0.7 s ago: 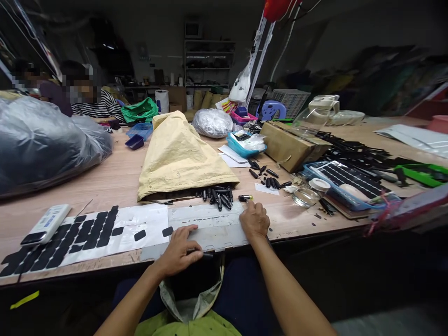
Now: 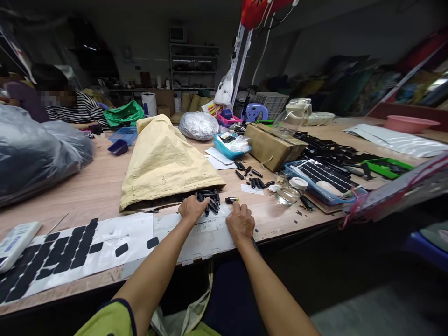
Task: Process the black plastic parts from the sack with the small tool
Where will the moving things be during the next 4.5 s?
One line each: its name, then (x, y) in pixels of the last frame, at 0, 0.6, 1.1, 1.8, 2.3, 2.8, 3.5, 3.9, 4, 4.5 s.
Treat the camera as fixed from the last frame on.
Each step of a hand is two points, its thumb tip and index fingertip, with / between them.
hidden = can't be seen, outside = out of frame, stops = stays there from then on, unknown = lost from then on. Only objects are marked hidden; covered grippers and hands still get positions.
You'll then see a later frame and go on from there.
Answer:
small mallet with black and yellow head: (237, 207) (237, 208) (234, 209) (199, 233) (235, 211) (238, 208) stops
black plastic part: (201, 199) (184, 229) (185, 230) (185, 231) (185, 231) (185, 228) (184, 271) hidden hidden hidden
black plastic part: hidden hidden hidden hidden hidden hidden hidden hidden (199, 208) (190, 228)
left hand: (208, 199)/(199, 206) (185, 231)/(184, 228) (185, 233)/(186, 229) (185, 235)/(186, 231) (185, 233)/(186, 232) (183, 225)/(183, 237) (190, 272)/(190, 265) (205, 211)/(199, 212) (203, 211)/(199, 213) (187, 232)/(187, 228)
right hand: (235, 212)/(236, 204) (235, 212)/(236, 204) (233, 214)/(231, 204) (201, 239)/(195, 227) (235, 215)/(233, 207) (237, 212)/(237, 205) stops

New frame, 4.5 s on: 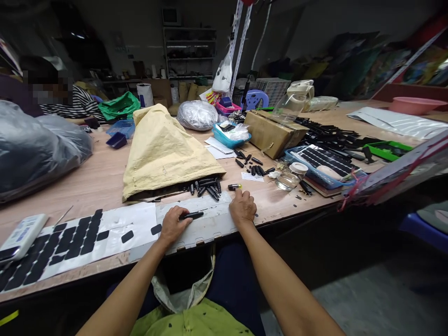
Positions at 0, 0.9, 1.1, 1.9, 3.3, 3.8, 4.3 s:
small mallet with black and yellow head: (239, 194) (202, 220) (197, 224) (239, 195) (239, 196) (238, 196) (204, 219)
black plastic part: hidden hidden hidden hidden (190, 194) (192, 214) (191, 216)
left hand: (190, 219)/(190, 215) (190, 219)/(191, 216) (190, 219)/(191, 216) (192, 222)/(192, 218) (190, 201)/(188, 204) (190, 219)/(189, 217) (190, 220)/(190, 217)
right hand: (238, 197)/(238, 191) (205, 224)/(199, 213) (201, 226)/(194, 216) (238, 199)/(237, 193) (238, 199)/(237, 192) (238, 199)/(237, 192) (210, 221)/(203, 210)

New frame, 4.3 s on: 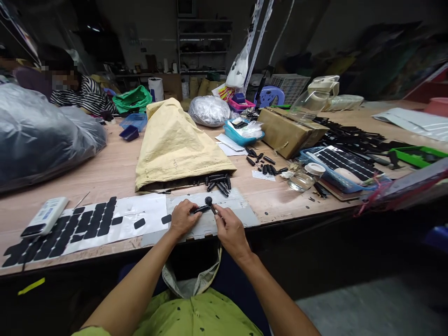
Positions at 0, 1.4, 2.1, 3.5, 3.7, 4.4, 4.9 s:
small mallet with black and yellow head: (214, 212) (248, 192) (247, 191) (247, 192) (247, 192) (214, 210) (234, 200)
left hand: (199, 212)/(199, 210) (202, 215)/(201, 212) (199, 264)/(200, 255) (197, 213)/(198, 209) stops
right hand: (220, 215)/(213, 204) (246, 195)/(246, 189) (246, 195)/(247, 189) (246, 195)/(246, 188) (248, 194)/(246, 188) (216, 214)/(211, 205) (235, 202)/(231, 194)

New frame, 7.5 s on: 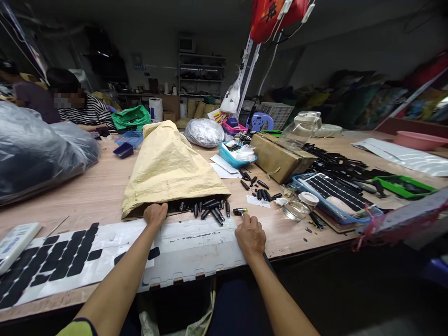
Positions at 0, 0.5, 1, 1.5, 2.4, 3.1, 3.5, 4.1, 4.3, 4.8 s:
small mallet with black and yellow head: (245, 219) (245, 219) (245, 219) (245, 220) (245, 218) (247, 223) (217, 247) (202, 252) (206, 250) (251, 224)
handful of black plastic parts: hidden (177, 207) (173, 213) stops
black plastic part: hidden hidden hidden hidden (222, 210) (188, 248) stops
left hand: (165, 205)/(162, 211) (181, 203)/(173, 209) (166, 205)/(169, 204) (191, 221)/(187, 209) (220, 217)/(221, 212) (189, 250)/(187, 247) stops
right hand: (244, 223)/(245, 215) (244, 222)/(245, 215) (244, 223)/(245, 215) (244, 223)/(244, 215) (244, 223)/(245, 215) (247, 224)/(247, 224) (217, 253)/(217, 245) (209, 261)/(199, 244) (212, 259)/(202, 243) (252, 228)/(250, 218)

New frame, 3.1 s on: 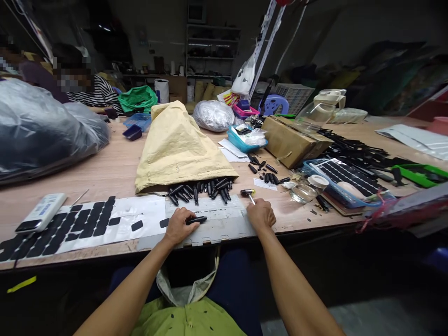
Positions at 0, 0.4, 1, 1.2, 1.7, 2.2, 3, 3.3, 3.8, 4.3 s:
small mallet with black and yellow head: (253, 202) (223, 220) (209, 224) (213, 222) (256, 203) (250, 202) (251, 201) (250, 200) (251, 201) (215, 220)
black plastic part: (196, 220) (196, 219) (196, 220) (196, 220) (197, 221) (200, 240) hidden hidden hidden hidden
black plastic part: hidden hidden hidden hidden hidden hidden (169, 198) (174, 211) (199, 215) (198, 215)
left hand: (196, 222)/(195, 219) (198, 222)/(196, 218) (196, 222)/(197, 219) (197, 222)/(197, 219) (198, 223)/(197, 218) (202, 248)/(202, 241) (173, 201)/(168, 201) (174, 216)/(173, 211) (198, 220)/(197, 216) (196, 219)/(198, 216)
right hand: (252, 203)/(252, 203) (223, 225)/(223, 218) (216, 230)/(207, 217) (218, 229)/(209, 216) (257, 206)/(255, 198) (251, 202)/(250, 196) (250, 202)/(251, 195) (250, 202)/(251, 195) (252, 202)/(251, 200) (218, 224)/(211, 211)

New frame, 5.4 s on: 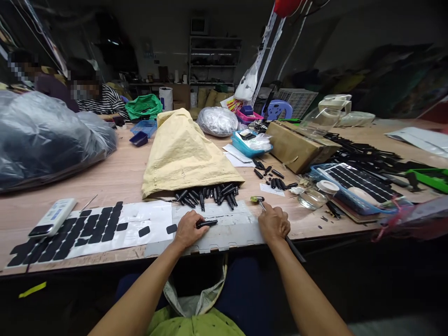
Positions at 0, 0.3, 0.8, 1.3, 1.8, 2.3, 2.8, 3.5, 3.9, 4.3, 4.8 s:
small mallet with black and yellow head: (265, 210) (264, 209) (264, 207) (263, 208) (264, 208) (210, 227) (225, 222) (258, 208) stops
black plastic part: (206, 223) (208, 236) hidden hidden hidden hidden hidden hidden hidden hidden hidden
black plastic part: hidden hidden hidden (184, 203) (200, 219) (199, 219) (201, 219) (201, 221) (202, 244) hidden hidden
left hand: (206, 227)/(204, 224) (208, 240)/(207, 235) (199, 220)/(196, 215) (187, 205)/(185, 204) (201, 221)/(201, 218) (201, 222)/(201, 220) (202, 223)/(201, 220) (202, 224)/(203, 219) (203, 249)/(205, 244) (199, 278)/(205, 263) (187, 202)/(192, 199)
right hand: (265, 210)/(262, 203) (262, 209)/(262, 202) (263, 208)/(263, 202) (263, 208)/(263, 202) (265, 210)/(263, 202) (215, 230)/(208, 220) (227, 223)/(221, 214) (257, 208)/(257, 202) stops

